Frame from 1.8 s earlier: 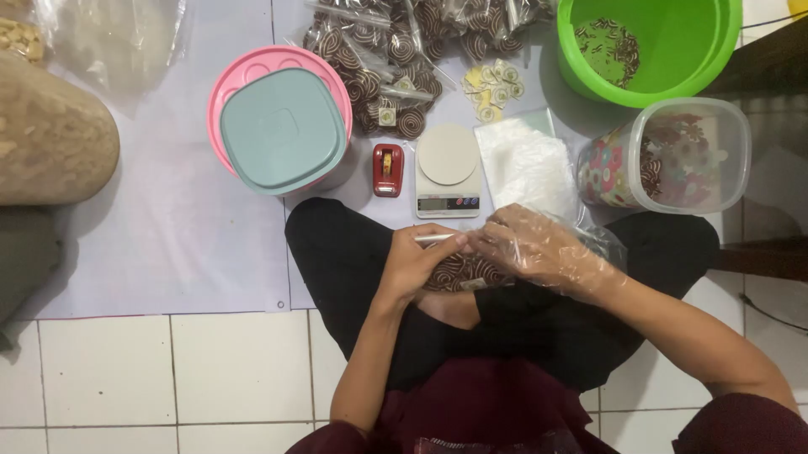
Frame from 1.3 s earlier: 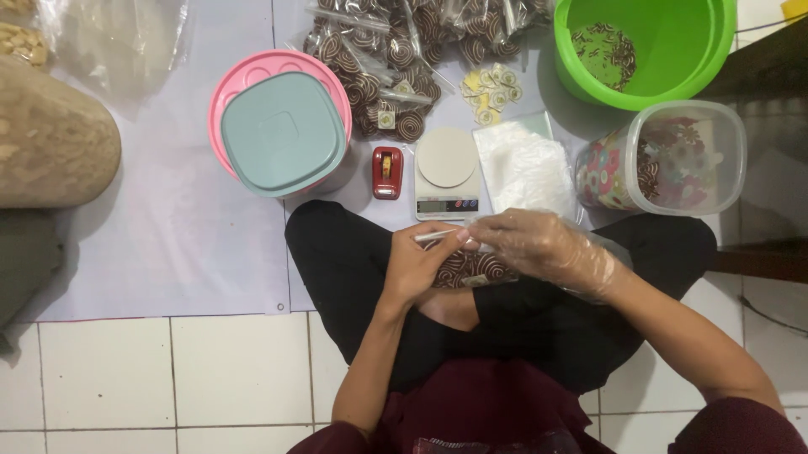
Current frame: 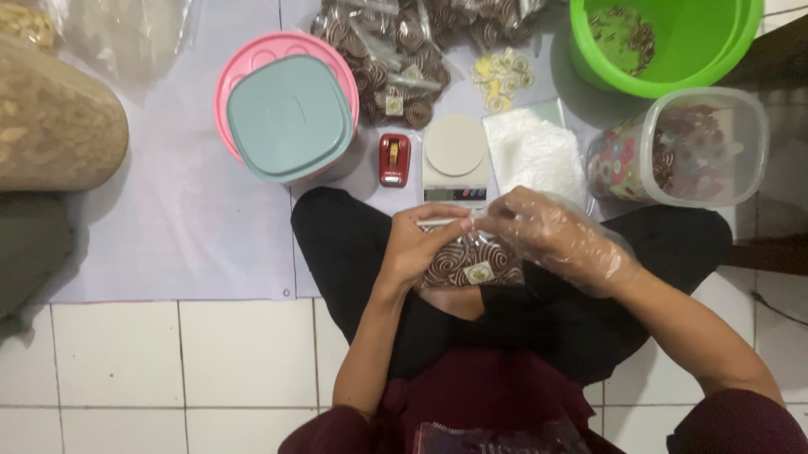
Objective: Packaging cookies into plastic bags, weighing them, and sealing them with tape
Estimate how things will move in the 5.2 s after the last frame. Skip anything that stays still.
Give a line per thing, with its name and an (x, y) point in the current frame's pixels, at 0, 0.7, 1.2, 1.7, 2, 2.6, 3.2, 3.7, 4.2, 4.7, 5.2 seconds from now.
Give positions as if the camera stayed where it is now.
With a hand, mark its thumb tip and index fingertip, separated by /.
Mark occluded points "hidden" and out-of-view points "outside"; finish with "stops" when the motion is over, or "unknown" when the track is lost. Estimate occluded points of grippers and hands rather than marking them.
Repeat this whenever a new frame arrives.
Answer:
labeled clear bag of spiral cookies: (472, 256) (480, 251) (482, 245) (471, 248) (465, 243) (442, 233) (426, 229) stops
left hand: (474, 224)/(467, 207) (486, 228)/(481, 212) (481, 220)/(477, 212) (472, 220)/(470, 216) (457, 214)/(455, 209) (405, 187)/(398, 184) (391, 167)/(391, 175) (392, 199)/(387, 203) (393, 199)/(385, 201) (391, 200)/(386, 203) (386, 202)/(379, 196)
right hand: (502, 237)/(486, 225) (481, 236)/(486, 223) (489, 214)/(493, 215) (472, 217)/(472, 211) (471, 213)/(470, 206) (429, 209)/(427, 207) (412, 210)/(410, 208) (414, 212)/(412, 211) (416, 211)/(414, 210) (411, 212)/(402, 205) (416, 211)/(407, 205)

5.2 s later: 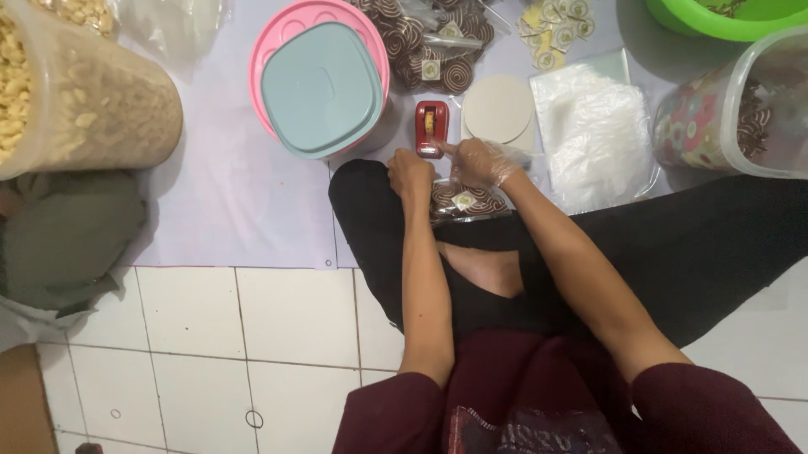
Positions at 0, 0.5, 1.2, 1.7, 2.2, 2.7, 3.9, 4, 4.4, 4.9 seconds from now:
labeled clear bag of spiral cookies: (468, 198) (470, 198) (485, 204) (490, 207) (490, 207) (495, 213) (510, 207) (512, 208) (516, 210) (516, 215)
left hand: (422, 173)/(415, 166) (420, 173)/(415, 164) (473, 202)/(472, 199) (477, 194)/(474, 199) (477, 195)/(464, 219) (487, 202)/(480, 198) (490, 198)/(491, 202) (497, 196)/(493, 202) (512, 217)/(506, 195) (514, 199)/(509, 195)
right hand: (452, 182)/(443, 175) (452, 182)/(439, 161) (478, 181)/(474, 177) (479, 191)/(477, 185) (486, 193)/(482, 191) (490, 202)/(488, 199) (505, 200)/(504, 198) (510, 198)/(509, 194) (523, 189)/(530, 180) (519, 191)/(528, 175)

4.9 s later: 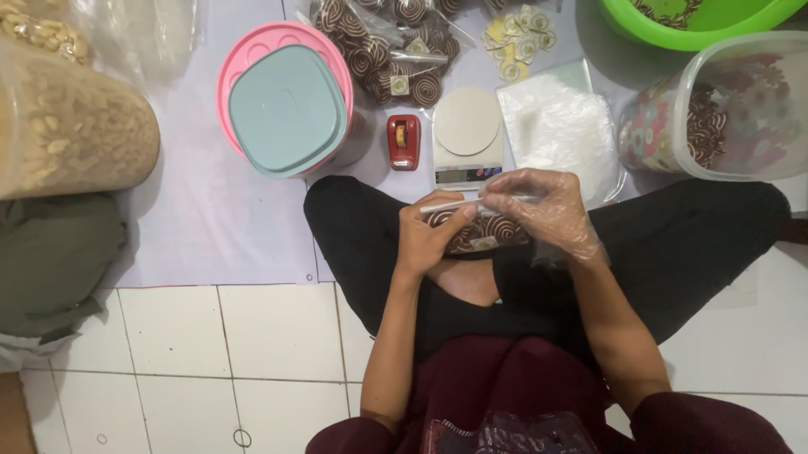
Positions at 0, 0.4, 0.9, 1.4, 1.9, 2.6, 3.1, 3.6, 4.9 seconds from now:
labeled clear bag of spiral cookies: (478, 227) (482, 230) (472, 235) (461, 232) (465, 211) (408, 43) outside outside hidden
left hand: (475, 211)/(471, 207) (483, 215)/(479, 211) (478, 222)/(472, 219) (461, 210)/(459, 205) (452, 190)/(455, 173) (364, 194)/(360, 187) (364, 193)/(361, 186) (362, 191)/(359, 185) outside
right hand: (479, 204)/(487, 188) (480, 202)/(480, 199) (472, 203)/(476, 203) (472, 213)/(475, 178) (483, 227)/(487, 178) (426, 60)/(433, 26) (351, 4)/outside (357, 22)/outside (554, 133)/(562, 116)

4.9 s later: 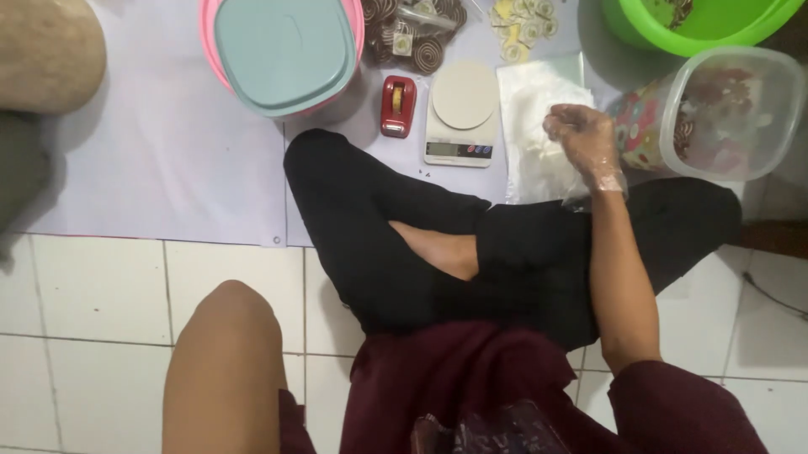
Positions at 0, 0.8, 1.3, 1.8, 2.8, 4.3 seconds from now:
clear plastic bag: (545, 130) (543, 129) (540, 132) (548, 146) (571, 146) (532, 170)
left hand: (382, 424)/(350, 410) (221, 307)/(209, 298) (231, 389)/(215, 384) (530, 161)/(518, 165) (500, 110)/(525, 98) (511, 156)/(496, 142)
right hand: (547, 122)/(555, 107) (540, 119)/(546, 105) (541, 121)/(545, 108) (579, 116)/(574, 101) (610, 91)/(640, 68) (501, 151)/(513, 145)

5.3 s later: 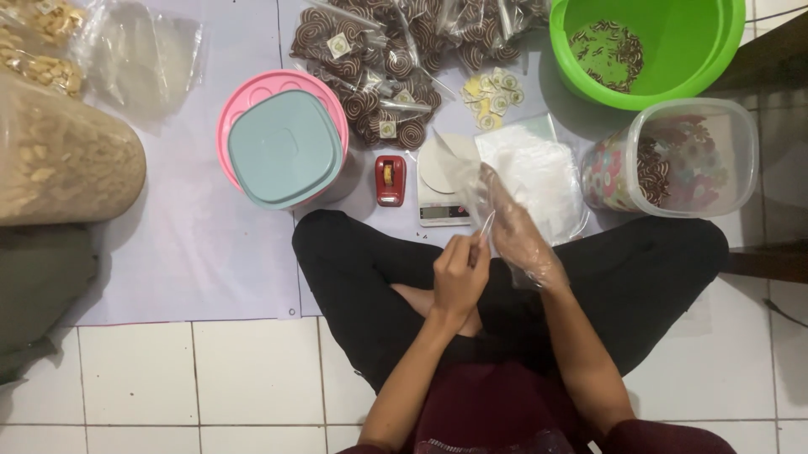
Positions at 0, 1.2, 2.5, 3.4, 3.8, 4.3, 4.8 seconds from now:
clear plastic bag: (477, 195) (428, 250) (411, 243) stops
handful of spiral cookies: hidden hidden hidden hidden (660, 166) (683, 160) (677, 165)
left hand: (484, 236)/(483, 244) (395, 261)/(418, 199) (378, 229)/(405, 197) (376, 226)/(404, 195) (380, 225)/(407, 195) stops
right hand: (485, 213)/(476, 170) (468, 268)/(457, 229) (625, 194)/(634, 166) (637, 184)/(633, 171) (649, 191)/(646, 163) (668, 169)/(665, 152) (674, 152)/(661, 144)

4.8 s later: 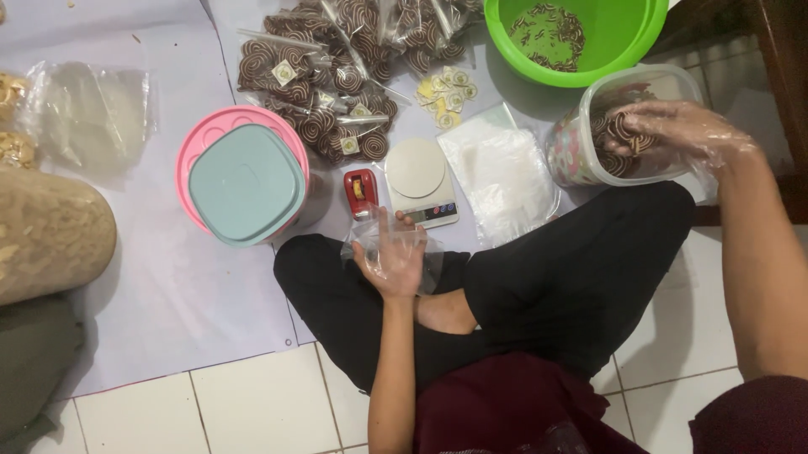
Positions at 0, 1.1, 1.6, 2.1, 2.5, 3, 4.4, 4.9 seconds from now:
clear plastic bag: (394, 253) (417, 236) (424, 235) (452, 226) (451, 237) (458, 230) (438, 231) (442, 226)
handful of spiral cookies: (627, 132) (479, 233) (455, 240) (454, 205) (441, 230) (448, 200) (414, 210) (422, 208)
left hand: (354, 243)/(382, 210) (372, 224)/(416, 205) (397, 235)/(408, 196) (426, 238)/(410, 197) (421, 224)/(411, 191) (435, 238)/(412, 193) (386, 221)/(404, 198) (394, 217)/(414, 197)
right hand: (621, 121)/(609, 114) (478, 210)/(463, 221) (451, 222)/(440, 214) (437, 229)/(450, 177) (436, 239)/(434, 208) (454, 223)/(456, 200) (530, 216)/(516, 213) (589, 134)/(615, 117)

